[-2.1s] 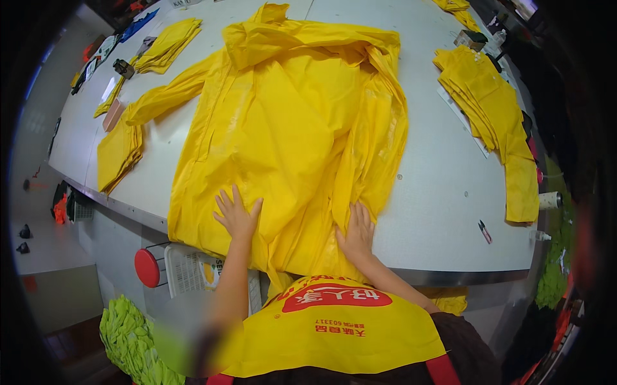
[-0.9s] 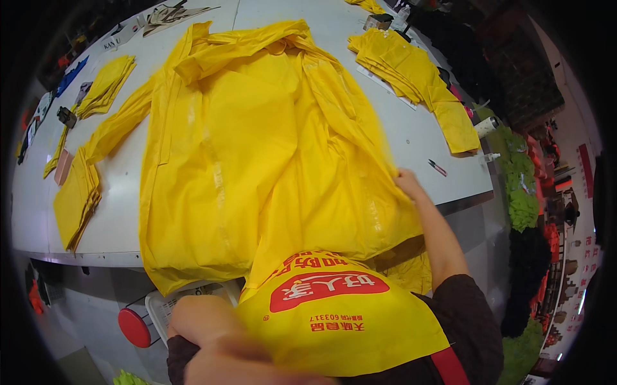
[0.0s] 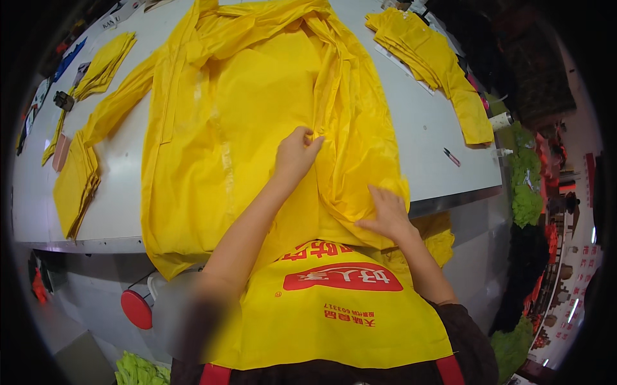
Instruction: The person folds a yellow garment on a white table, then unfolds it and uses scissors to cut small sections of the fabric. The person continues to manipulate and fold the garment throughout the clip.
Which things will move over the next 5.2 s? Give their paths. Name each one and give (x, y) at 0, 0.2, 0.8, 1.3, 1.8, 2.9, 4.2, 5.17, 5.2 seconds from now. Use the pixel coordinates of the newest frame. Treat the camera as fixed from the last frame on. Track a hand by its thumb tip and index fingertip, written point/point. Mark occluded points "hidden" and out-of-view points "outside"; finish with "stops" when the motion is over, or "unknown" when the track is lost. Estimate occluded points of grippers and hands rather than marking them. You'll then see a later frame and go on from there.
yellow raincoat: (270, 125) (272, 122) (277, 125) (271, 115) (267, 121) (254, 113) (287, 116) (285, 133) (286, 133)
left hand: (319, 142)/(308, 136) (324, 147)/(312, 135) (345, 159)/(341, 145) (327, 129)/(324, 137) (328, 130)/(325, 137) (235, 123)/(237, 123) (254, 168)/(255, 174) (280, 172)/(285, 171) (280, 171)/(285, 170)
right hand: (361, 215)/(369, 194) (370, 245)/(381, 230) (358, 158)/(362, 156) (338, 146)/(335, 143) (341, 142)/(337, 135) (350, 140)/(349, 140) (289, 153)/(281, 156) (291, 165)/(286, 171) (291, 165)/(285, 170)

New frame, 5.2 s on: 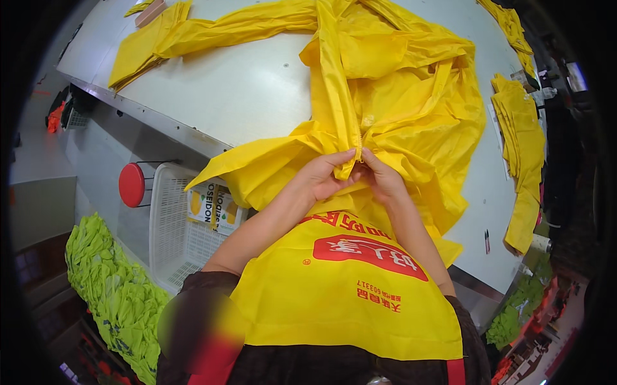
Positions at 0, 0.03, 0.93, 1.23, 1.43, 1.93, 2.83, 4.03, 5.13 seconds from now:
yellow raincoat: (376, 120) (377, 121) (382, 117) (381, 116) (380, 116) (389, 101) (351, 91) (368, 118) (382, 113)
left hand: (353, 150)/(357, 152) (354, 150)/(358, 152) (361, 150)/(363, 146) (359, 156)/(363, 155) (354, 154)/(357, 154) (353, 160)/(349, 158) (267, 49)/(259, 44) (261, 45)/(263, 51) (248, 76)/(248, 76)
right hand: (366, 151)/(358, 153) (365, 151)/(357, 152) (371, 160)/(369, 155) (369, 158)/(366, 157) (361, 182)/(361, 178) (369, 131)/(372, 133) (320, 182)/(316, 179) (443, 164)/(451, 166) (484, 143)/(491, 138)

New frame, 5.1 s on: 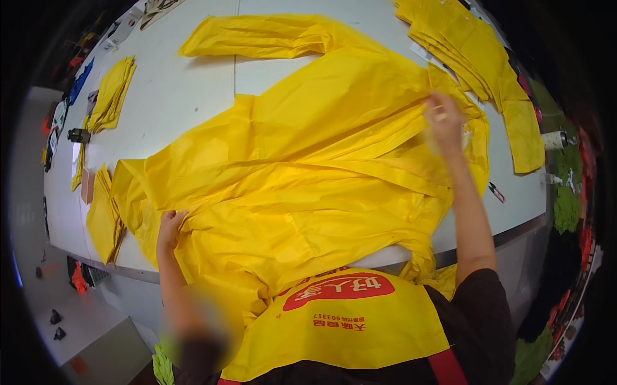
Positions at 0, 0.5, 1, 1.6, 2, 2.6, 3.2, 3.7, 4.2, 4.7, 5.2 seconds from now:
yellow raincoat: (299, 173) (263, 189) (250, 199) (280, 187) (290, 186) (304, 165) (305, 168) (303, 166) (284, 170) (261, 187) (261, 187)
left hand: (184, 210)/(185, 207) (187, 216)/(185, 210) (179, 216)/(178, 204) (172, 206)/(173, 204) (165, 193)/(153, 191) (365, 147)/(362, 140) (364, 147)/(362, 145) (362, 140)/(356, 137) (366, 138)/(361, 135) (229, 183)/(229, 179) (228, 183)/(228, 179)
right hand: (429, 109)/(434, 96) (322, 199)/(314, 197) (242, 191)/(253, 190) (407, 138)/(408, 137) (434, 129)/(433, 121) (427, 134)/(428, 130) (426, 134)/(426, 129) (428, 131)/(430, 128) (425, 127)/(427, 123) (294, 163)/(294, 157) (301, 163)/(299, 160)

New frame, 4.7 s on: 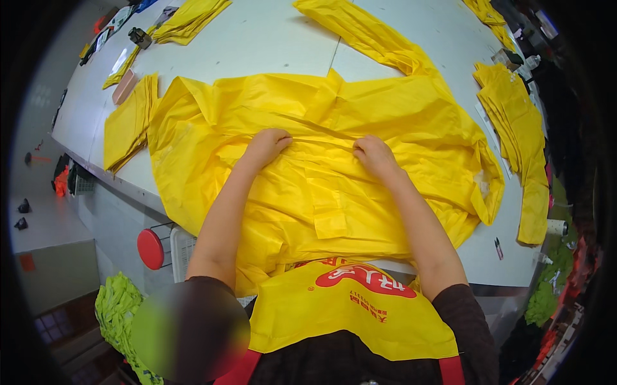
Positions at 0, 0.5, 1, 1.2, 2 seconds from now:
left hand: (292, 142)/(290, 139) (289, 142)/(289, 139) (291, 144)/(285, 142) (290, 142)/(285, 140) (254, 115)/(255, 109)
right hand: (357, 152)/(358, 147) (361, 155)/(361, 152) (363, 154)/(371, 154) (364, 153)/(370, 152) (391, 152)/(394, 153)

